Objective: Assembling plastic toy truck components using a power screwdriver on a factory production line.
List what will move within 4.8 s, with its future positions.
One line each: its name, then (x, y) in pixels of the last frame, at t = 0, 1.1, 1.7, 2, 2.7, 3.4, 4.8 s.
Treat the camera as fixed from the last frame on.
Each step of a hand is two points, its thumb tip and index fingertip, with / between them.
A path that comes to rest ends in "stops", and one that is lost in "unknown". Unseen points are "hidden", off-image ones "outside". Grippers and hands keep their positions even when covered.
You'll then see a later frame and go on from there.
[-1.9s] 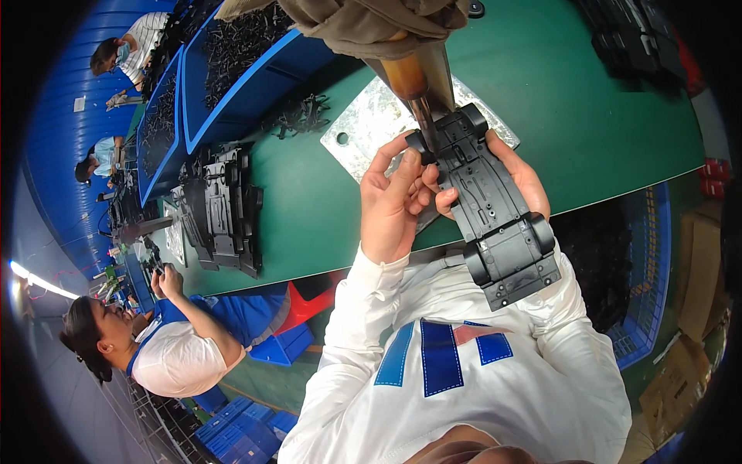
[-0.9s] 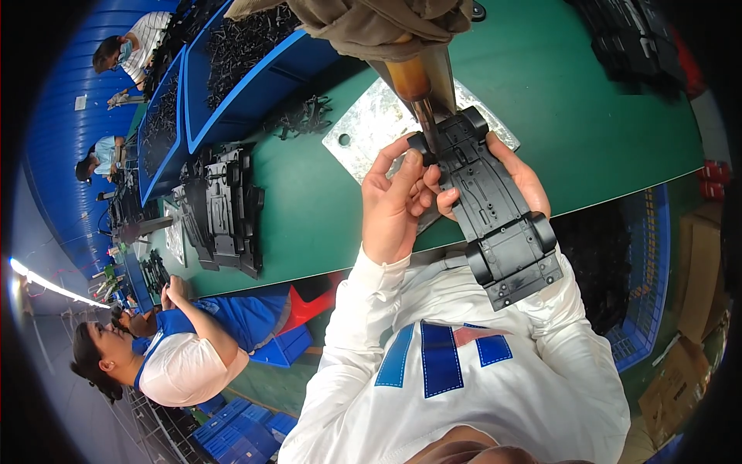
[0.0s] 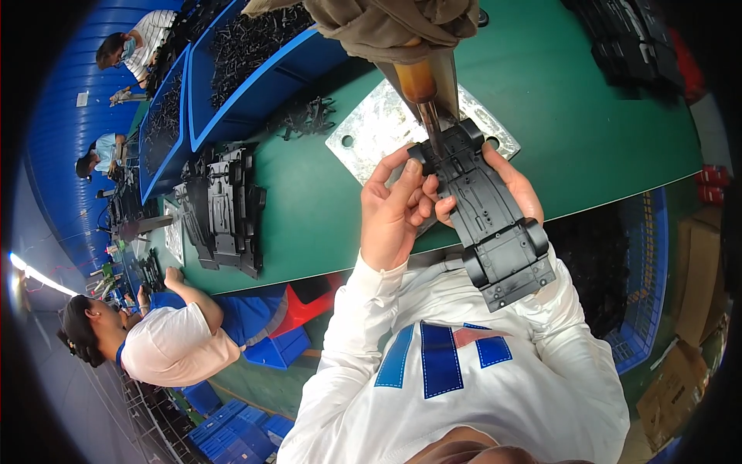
black plastic toy truck chassis: (483, 211) (465, 230) (455, 227) (453, 222) stops
left hand: (412, 162)/(415, 150) (400, 182)/(403, 163) (391, 180)/(396, 161) (387, 174)/(393, 156) (379, 171)/(388, 153) stops
right hand: (487, 149)/(445, 153) (477, 169)/(443, 180) (465, 169)/(445, 181) (463, 162)/(440, 176) (460, 158)/(437, 170) stops

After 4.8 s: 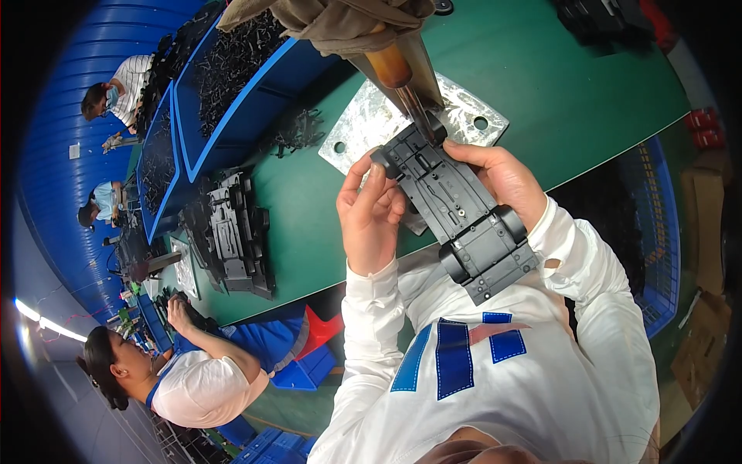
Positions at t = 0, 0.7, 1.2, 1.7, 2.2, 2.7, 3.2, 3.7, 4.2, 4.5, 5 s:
black plastic toy truck chassis: (452, 204) (454, 205) (451, 206) (451, 204) (454, 206) (453, 206) (451, 205) (454, 207) (457, 210) (463, 235) (411, 329)
left hand: (373, 168)/(379, 152) (373, 170)/(379, 152) (372, 170)/(379, 152) (372, 168)/(379, 151) (375, 169)/(381, 151) (373, 171)/(380, 152) (373, 170)/(379, 152) (376, 170)/(382, 151) (379, 173)/(385, 159) (393, 204)/(394, 187) (375, 364)/(315, 328)
right hand: (451, 145)/(431, 160) (450, 142)/(431, 160) (449, 145)/(430, 160) (450, 141)/(431, 159) (453, 144)/(433, 160) (450, 145)/(430, 160) (450, 145)/(430, 160) (452, 145)/(433, 159) (454, 150)/(434, 166) (462, 179)/(436, 200) (456, 316)/(419, 296)

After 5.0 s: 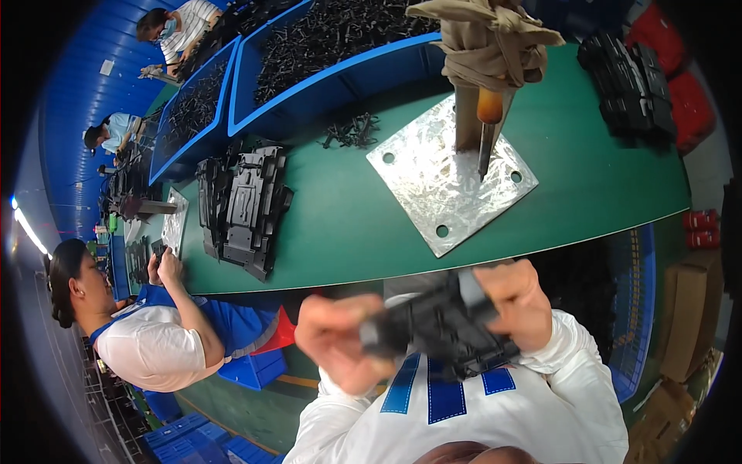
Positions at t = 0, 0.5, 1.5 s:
black plastic toy truck chassis: (438, 325) (396, 398) (339, 287)
left hand: (396, 353)/(341, 306) (361, 430)/(310, 389) (311, 310)/(278, 269)
right hand: (477, 321)/(451, 296) (452, 391)/(424, 378) (409, 287)/(384, 247)

